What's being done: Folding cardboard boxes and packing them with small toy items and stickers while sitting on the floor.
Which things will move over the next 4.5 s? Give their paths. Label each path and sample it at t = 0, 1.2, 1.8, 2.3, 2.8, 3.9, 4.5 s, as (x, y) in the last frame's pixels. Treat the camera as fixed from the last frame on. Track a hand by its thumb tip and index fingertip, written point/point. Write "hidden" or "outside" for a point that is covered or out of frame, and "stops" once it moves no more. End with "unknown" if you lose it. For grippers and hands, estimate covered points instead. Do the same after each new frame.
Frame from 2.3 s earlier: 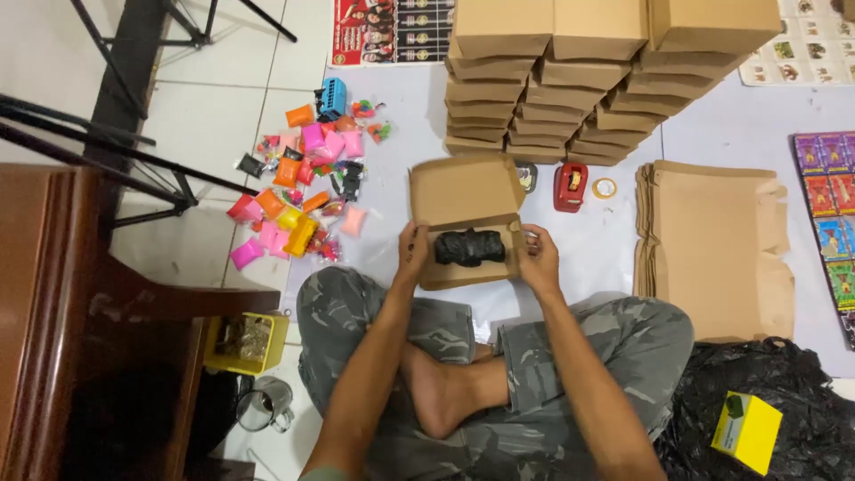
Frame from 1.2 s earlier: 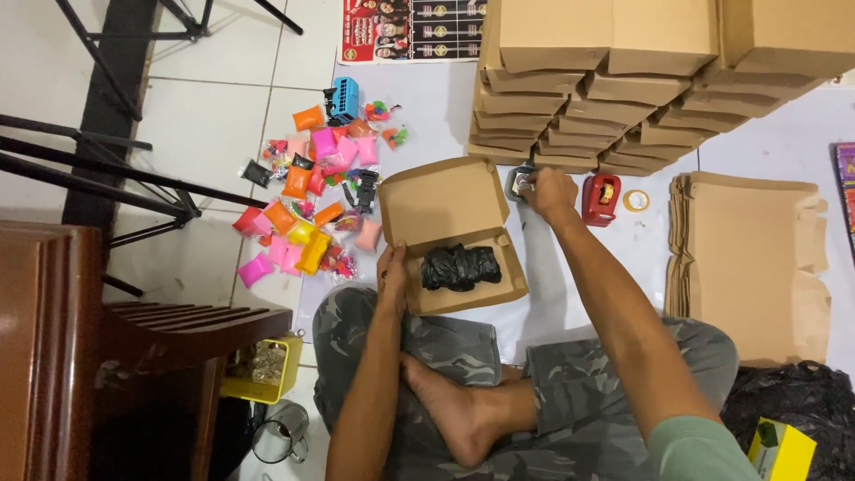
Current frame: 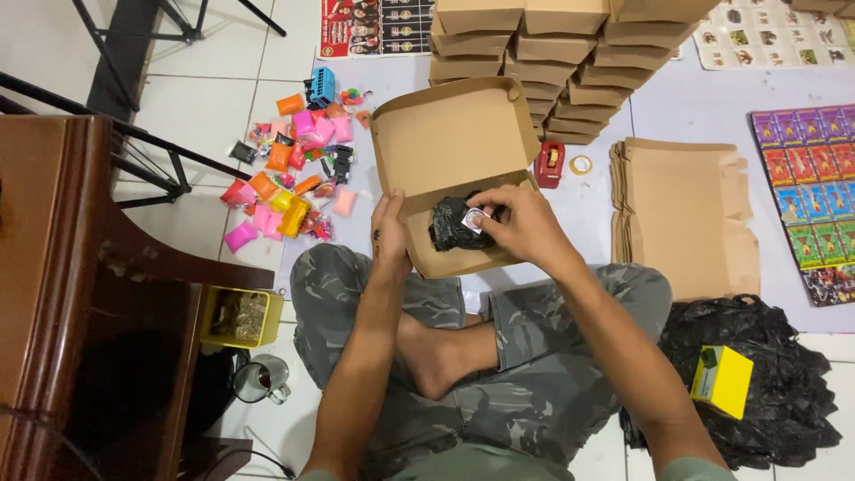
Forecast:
brown cardboard box with lid: (457, 187) (493, 201) (500, 207) (507, 202) (506, 199) (470, 221) (494, 221)
black plastic-wrapped bundle: (454, 224) (496, 238) (492, 235) (493, 229) (492, 228) hidden hidden
small logo sticker: (474, 219) (487, 236) (484, 228) (485, 222) (486, 218) hidden hidden
left hand: (396, 189)/(389, 191) (420, 197)/(426, 186) (427, 213)/(426, 185) (419, 214)/(419, 205) (418, 214)/(423, 184) (383, 199)/(397, 185) (401, 204)/(410, 184)
right hand: (482, 224)/(474, 208) (560, 203)/(550, 186) (565, 207)/(562, 195) (593, 198)/(563, 188) (585, 197)/(563, 187) (538, 242)/(550, 182) (595, 231)/(578, 197)

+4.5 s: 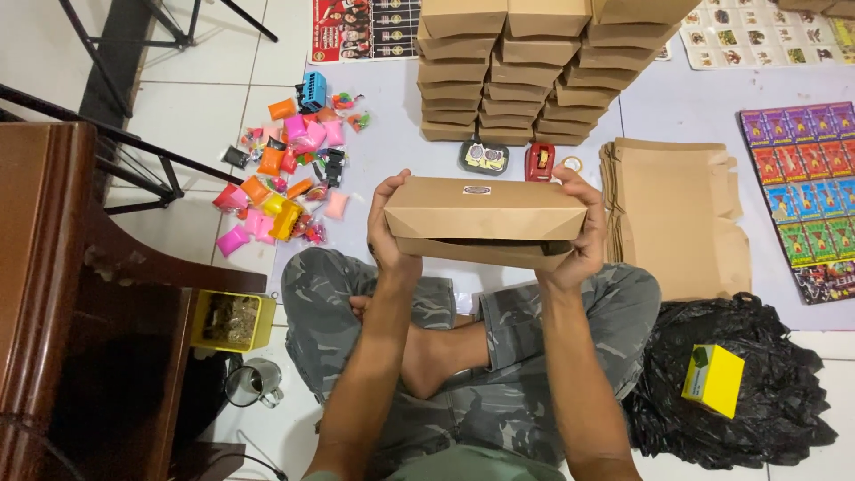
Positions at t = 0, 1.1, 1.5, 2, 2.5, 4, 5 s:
brown cardboard box with lid: (484, 218) (512, 220) (511, 224) (506, 223) (508, 229) (630, 161) (622, 163)
left hand: (392, 202)/(400, 182) (418, 205)/(418, 166) (407, 208)/(418, 192) (472, 236)/(415, 163) (471, 238)/(463, 190) (539, 171)/(518, 171) (535, 181)/(531, 182)
right hand: (583, 225)/(566, 192) (650, 273)/(628, 214) (616, 281)/(588, 220) (533, 236)/(565, 207) (537, 255)/(542, 225) (623, 196)/(652, 183) (620, 196)/(646, 182)

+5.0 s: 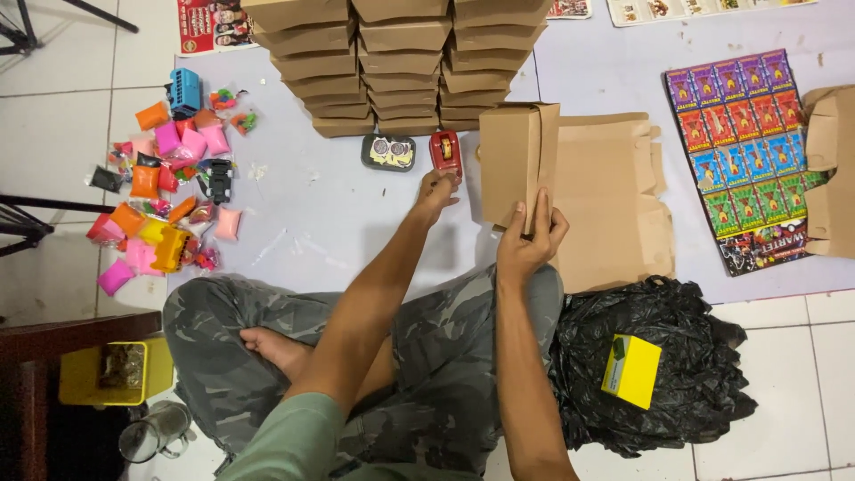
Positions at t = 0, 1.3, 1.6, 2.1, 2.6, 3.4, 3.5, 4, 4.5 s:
brown cardboard box with lid: (518, 166) (452, 190) (426, 212) (355, 248) (337, 260) (338, 251) (341, 250) (335, 255) (335, 254)
left hand: (453, 175)/(452, 175) (435, 218)/(439, 223) (400, 265)/(404, 261) (339, 278)/(331, 242) (328, 286)/(318, 271) (333, 281)/(323, 268) stops
right hand: (520, 204)/(544, 188) (466, 224)/(472, 209) (445, 239)/(439, 228) (391, 276)/(380, 270) (371, 288)/(362, 291) (371, 284)/(360, 288) (374, 280)/(360, 282) (366, 284)/(355, 287) (366, 288)/(349, 292)

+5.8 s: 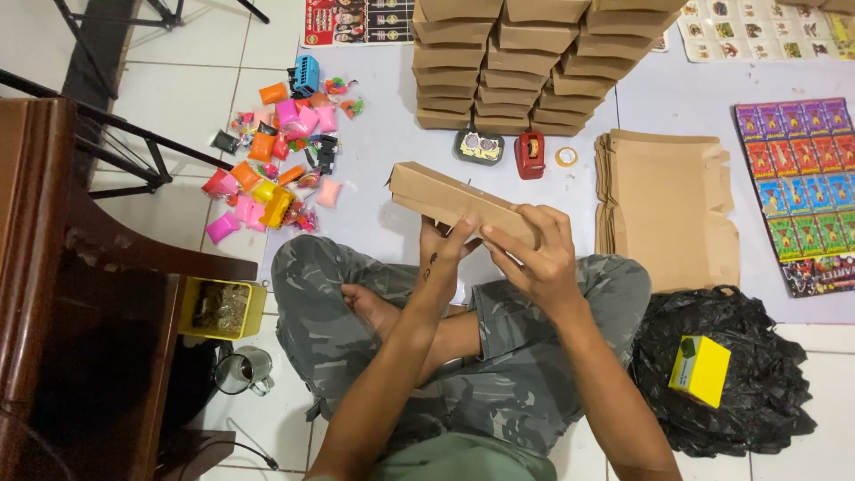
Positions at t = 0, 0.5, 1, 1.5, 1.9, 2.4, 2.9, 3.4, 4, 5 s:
brown cardboard box with lid: (464, 206) (452, 224) (452, 235) (474, 209) (404, 211) (320, 114) outside outside outside outside
left hand: (477, 212)/(434, 195) (457, 243)/(432, 212) (459, 288)/(456, 257) (375, 280)/(376, 230) (419, 253)/(413, 239) (302, 159)/(290, 157) outside outside (517, 21)/outside (442, 24)/outside
right hand: (490, 238)/(486, 230) (530, 246)/(528, 203) (511, 254)/(484, 252) (506, 242)/(518, 224) (421, 278)/(437, 252) (469, 276)/(462, 263) (455, 275)/(448, 264) (452, 271)/(445, 264) (450, 271)/(442, 265) (618, 21)/outside

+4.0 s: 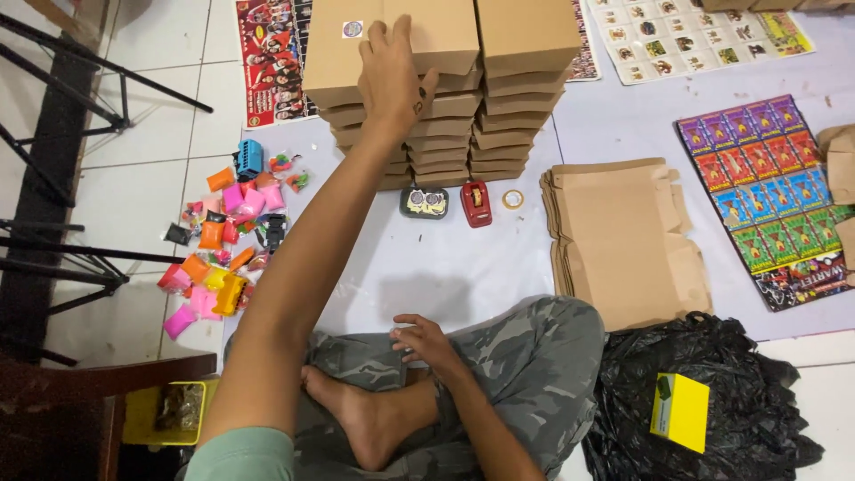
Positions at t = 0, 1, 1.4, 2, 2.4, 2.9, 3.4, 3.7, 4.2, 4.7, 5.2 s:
stack of flat cardboard blanks: (625, 242) (625, 242) (625, 242) (625, 242) (625, 242) (625, 242) (625, 242) (625, 242) (620, 243) (617, 226) (623, 214)
single flat cardboard blank: (631, 242) (631, 242) (631, 242) (631, 242) (634, 232) (638, 229) (635, 237) (632, 245) (623, 241) (620, 225) (626, 213)
left hand: (420, 74)/(406, 20) (343, 89)/(327, 49) (343, 97)/(305, 34) (428, 264)/(436, 245) (396, 275)/(399, 255) (395, 292)/(400, 275) (453, 295)/(458, 275) (521, 298)/(532, 281) (552, 269)/(527, 270) (559, 266)/(558, 267) (563, 252)/(551, 256)
right hand: (398, 331)/(393, 321) (523, 61)/outside (545, 66)/(587, 1) (568, 274)/(584, 258) (610, 259)/(606, 267) (630, 246)/(625, 255) (602, 269)/(603, 268) (566, 292)/(577, 285) (654, 281)/(692, 278) (670, 263)/(677, 260) (683, 256)/(697, 244)

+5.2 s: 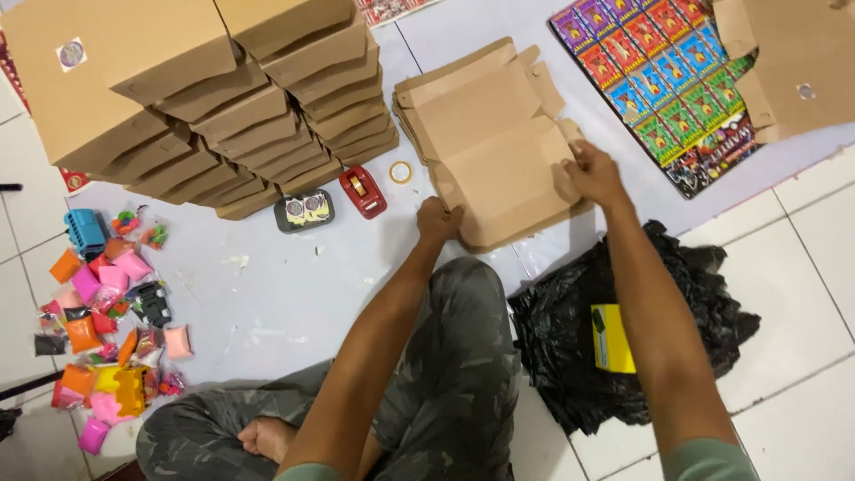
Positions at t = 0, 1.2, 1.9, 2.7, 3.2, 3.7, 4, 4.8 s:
stack of flat cardboard blanks: (492, 144) (470, 151) stops
pile of black plastic bags: (625, 325) (605, 290) (592, 309) stops
small yellow box: (612, 338) (593, 293) (572, 319) stops
left hand: (453, 205)/(444, 213) (545, 265)/(527, 245) (373, 259)/(365, 244) (331, 302)/(327, 298) stops
right hand: (565, 164)/(576, 145) (608, 326)/(637, 339) (447, 228)/(467, 198) (450, 223)/(453, 204) (443, 224)/(448, 206) (448, 224)/(451, 205) (447, 222)/(449, 205) (460, 204)/(461, 197)

